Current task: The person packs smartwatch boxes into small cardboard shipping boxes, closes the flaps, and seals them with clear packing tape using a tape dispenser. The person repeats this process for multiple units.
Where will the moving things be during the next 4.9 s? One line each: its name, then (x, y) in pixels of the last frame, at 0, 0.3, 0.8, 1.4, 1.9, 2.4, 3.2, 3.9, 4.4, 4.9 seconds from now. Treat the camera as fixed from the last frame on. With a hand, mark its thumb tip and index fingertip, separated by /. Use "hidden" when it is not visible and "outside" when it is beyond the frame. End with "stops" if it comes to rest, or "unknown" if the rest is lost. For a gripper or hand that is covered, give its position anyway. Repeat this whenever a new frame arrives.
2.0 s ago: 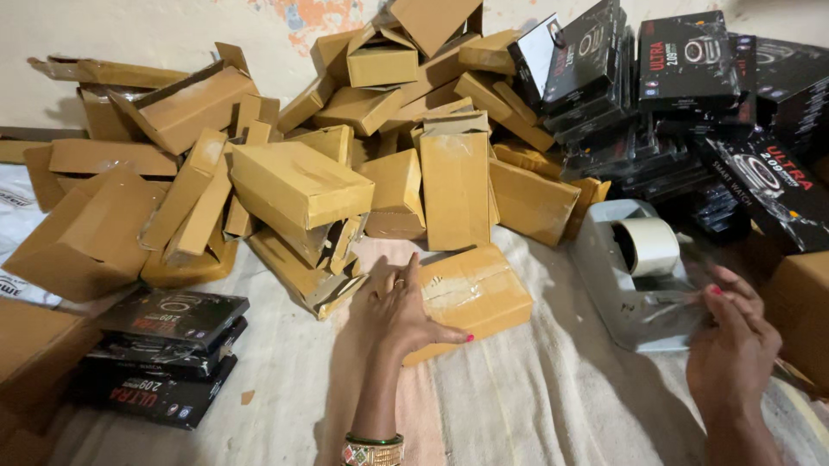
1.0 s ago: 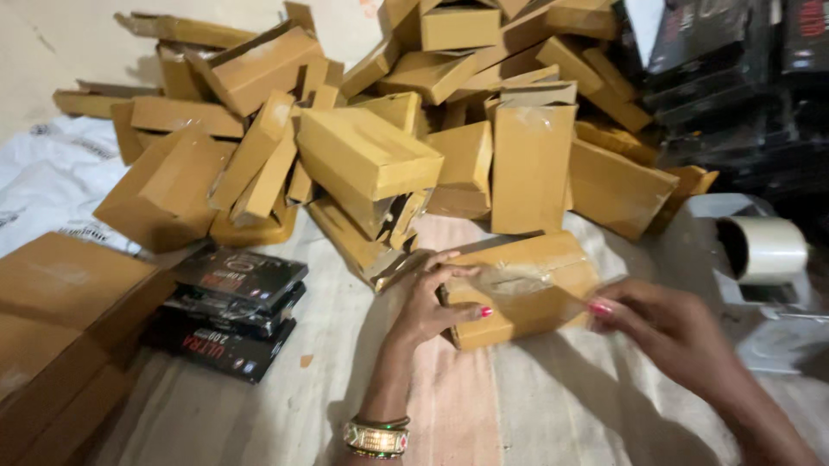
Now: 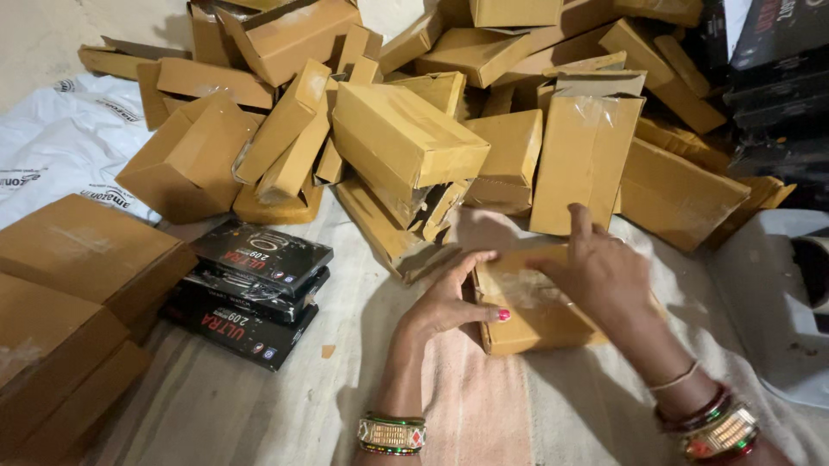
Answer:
small brown cardboard shipping box: (551, 298) (573, 299) (555, 298) (569, 299) (579, 295) (576, 292) (701, 348) (667, 351) (679, 353) (666, 341)
left hand: (502, 319)/(495, 254) (501, 324)/(484, 239) (516, 298)/(489, 256) (510, 283)/(494, 256) (546, 305)/(488, 307) (541, 311)/(509, 309) (702, 342)/(713, 264) (657, 320)/(658, 275) (698, 315)/(685, 280) (626, 270)/(641, 224)
right hand: (517, 265)/(570, 203) (474, 265)/(495, 213) (578, 250)/(604, 207) (676, 287)/(677, 274) outside outside outside (688, 326)/(689, 240) (694, 306)/(768, 208) (665, 336)/(663, 305)

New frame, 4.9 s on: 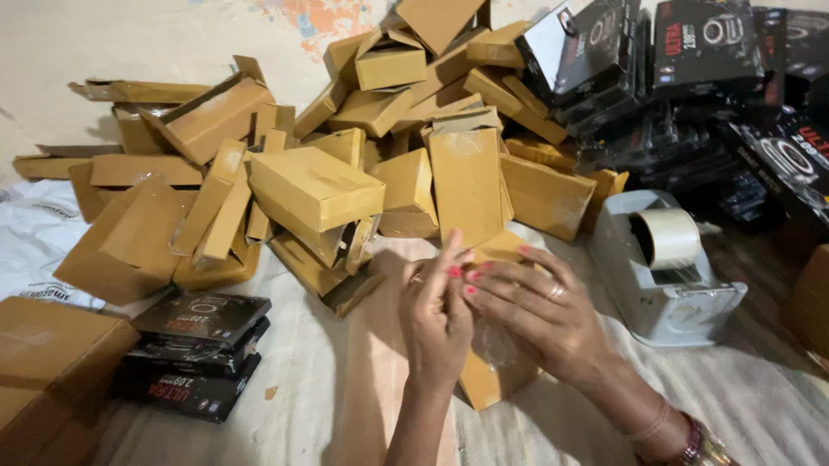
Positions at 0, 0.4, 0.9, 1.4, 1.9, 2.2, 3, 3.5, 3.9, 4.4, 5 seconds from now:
small brown cardboard shipping box: (492, 321) (495, 323) (493, 322) (496, 326) (469, 320) (462, 343) (461, 342) (447, 358) (488, 361) (448, 378) (442, 378)
left hand: (456, 272)/(458, 235) (468, 285)/(465, 264) (483, 303)/(474, 273) (449, 289)/(464, 269) (409, 295)/(396, 268) (405, 317)/(381, 303) (545, 342)/(509, 310) (513, 355)/(473, 322) (491, 300)/(487, 246) (445, 337)/(432, 289) (424, 303)/(421, 291)
right hand: (497, 317)/(483, 293) (497, 291)/(489, 272) (498, 296)/(492, 270) (519, 264)/(500, 256) (514, 323)/(520, 286) (556, 300)/(562, 288) (745, 297)/(745, 310) (724, 330)/(734, 325) (704, 321)/(703, 306) (474, 327)/(465, 305) (451, 323)/(496, 219)

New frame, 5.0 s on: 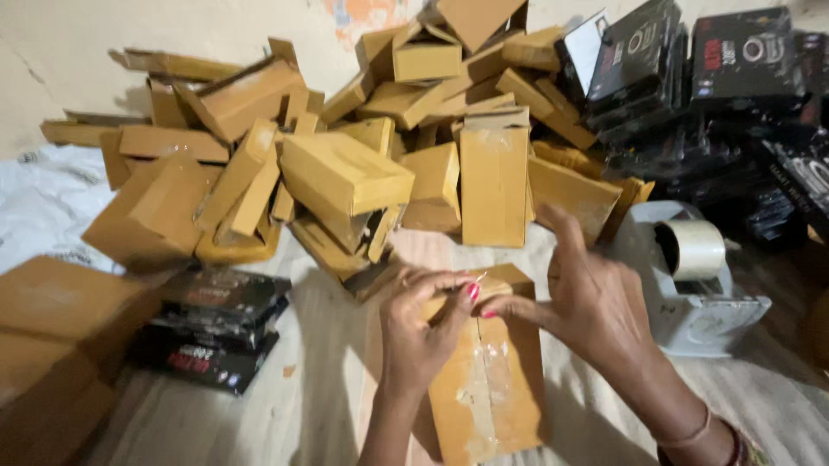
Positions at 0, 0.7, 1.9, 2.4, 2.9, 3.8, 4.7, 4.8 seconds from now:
small brown cardboard shipping box: (483, 362) (490, 378) (491, 344) (495, 348) (501, 349) (511, 348) stops
left hand: (467, 290)/(465, 278) (472, 316)/(467, 295) (444, 349)/(415, 315) (472, 341)/(426, 339) (470, 336)/(429, 342) (455, 347)/(413, 329) (522, 339)/(500, 291) (519, 338)/(497, 294)
right hand: (493, 310)/(544, 213) (495, 309)/(490, 293) (516, 382)/(519, 338) (543, 388)/(548, 339) (590, 352)/(588, 321) (582, 384)/(584, 329) (531, 338)/(524, 291) (519, 338)/(521, 293)

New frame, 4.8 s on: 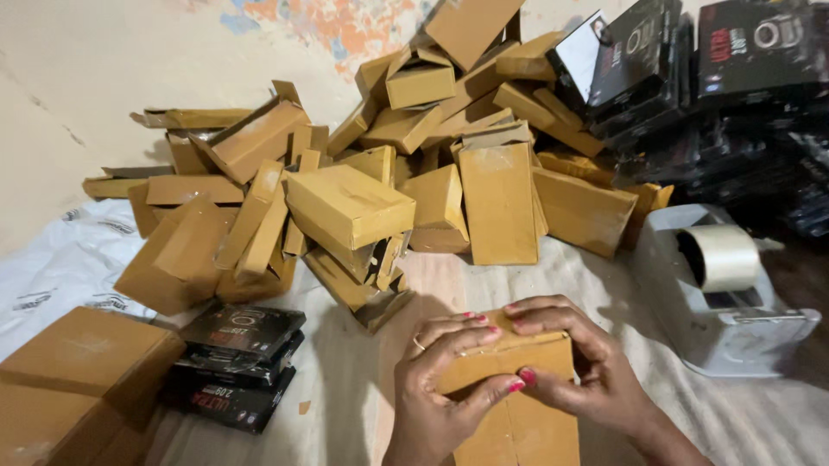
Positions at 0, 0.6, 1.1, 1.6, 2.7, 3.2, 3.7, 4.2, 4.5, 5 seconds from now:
small brown cardboard shipping box: (512, 392) (496, 380) (503, 390) (504, 404) (491, 409) (489, 408) (491, 416) (494, 410) (507, 422) (472, 389)
left hand: (517, 381)/(490, 334) (507, 380)/(488, 351) (509, 380)/(489, 357) (508, 381)/(490, 355) (470, 384)/(480, 350) (487, 372)/(480, 347) (456, 351)/(462, 321) (462, 362)/(471, 340) (457, 365)/(466, 343) (376, 354)/(375, 338)
right hand: (521, 377)/(518, 330) (506, 382)/(513, 346) (767, 282)/(800, 284) (822, 302)/(817, 293) (543, 408)/(524, 375) (527, 376)/(573, 281) (478, 385)/(469, 345) (480, 380)/(484, 356) (535, 370)/(531, 338) (524, 380)/(548, 327)

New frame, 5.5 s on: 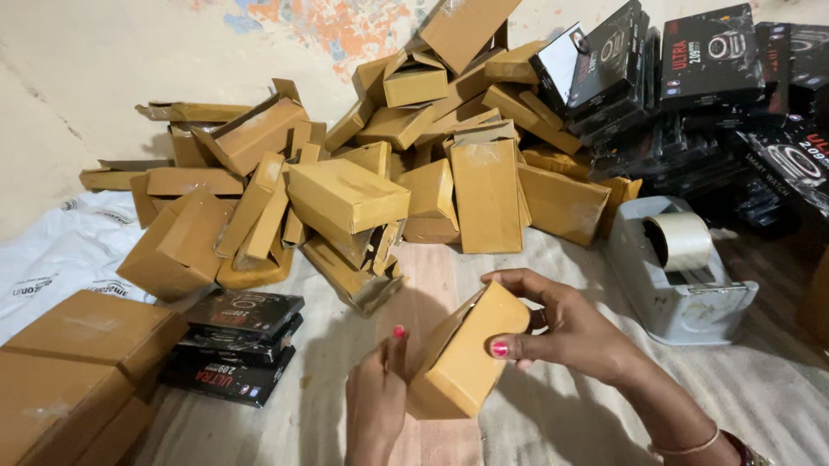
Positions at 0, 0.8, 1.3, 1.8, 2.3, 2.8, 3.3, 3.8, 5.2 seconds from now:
small brown cardboard shipping box: (466, 349) (479, 386) (495, 369) (484, 356) (559, 330) (555, 326) (556, 322) (554, 334) (550, 329)
left hand: (406, 332)/(413, 343) (507, 408)/(493, 373) (535, 362)/(519, 311) (543, 349)/(552, 289) (554, 307)/(544, 263) (552, 296)/(545, 266) (549, 297)/(542, 266) (546, 298)/(536, 267) (523, 310)/(532, 268)
right hand: (492, 344)/(481, 278) (524, 416)/(524, 346) (595, 359)/(591, 351) (563, 403)/(565, 338) (555, 290)/(557, 268) (560, 291)/(566, 278) (701, 267)/(723, 251) (750, 267)/(743, 265) (544, 294)/(531, 263)

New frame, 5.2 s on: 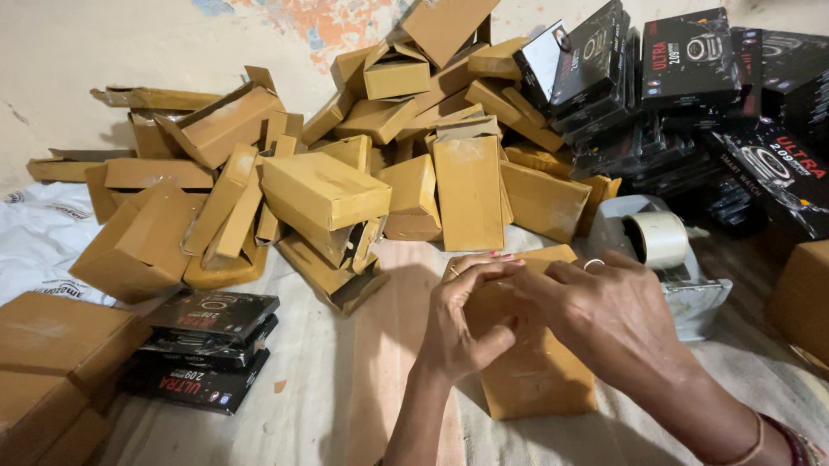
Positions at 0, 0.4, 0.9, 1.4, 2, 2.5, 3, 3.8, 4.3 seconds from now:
small brown cardboard shipping box: (531, 337) (521, 336) (525, 348) (543, 350) (432, 337) (439, 346) (445, 337) (446, 337) outside
left hand: (503, 317)/(512, 273) (500, 278)/(494, 250) (473, 281)/(494, 265) (479, 283)/(497, 265) (339, 310)/(350, 295) (395, 325)/(378, 286) (343, 308)/(357, 287) (389, 338)/(389, 333) outside/(5, 393)
right hand: (524, 300)/(511, 269) (529, 301)/(589, 202) (514, 310)/(514, 276) (524, 312)/(533, 286) (489, 282)/(480, 259) (469, 309)/(466, 283) (360, 335)/(364, 292) (522, 272)/(503, 278) (494, 288)/(485, 293)

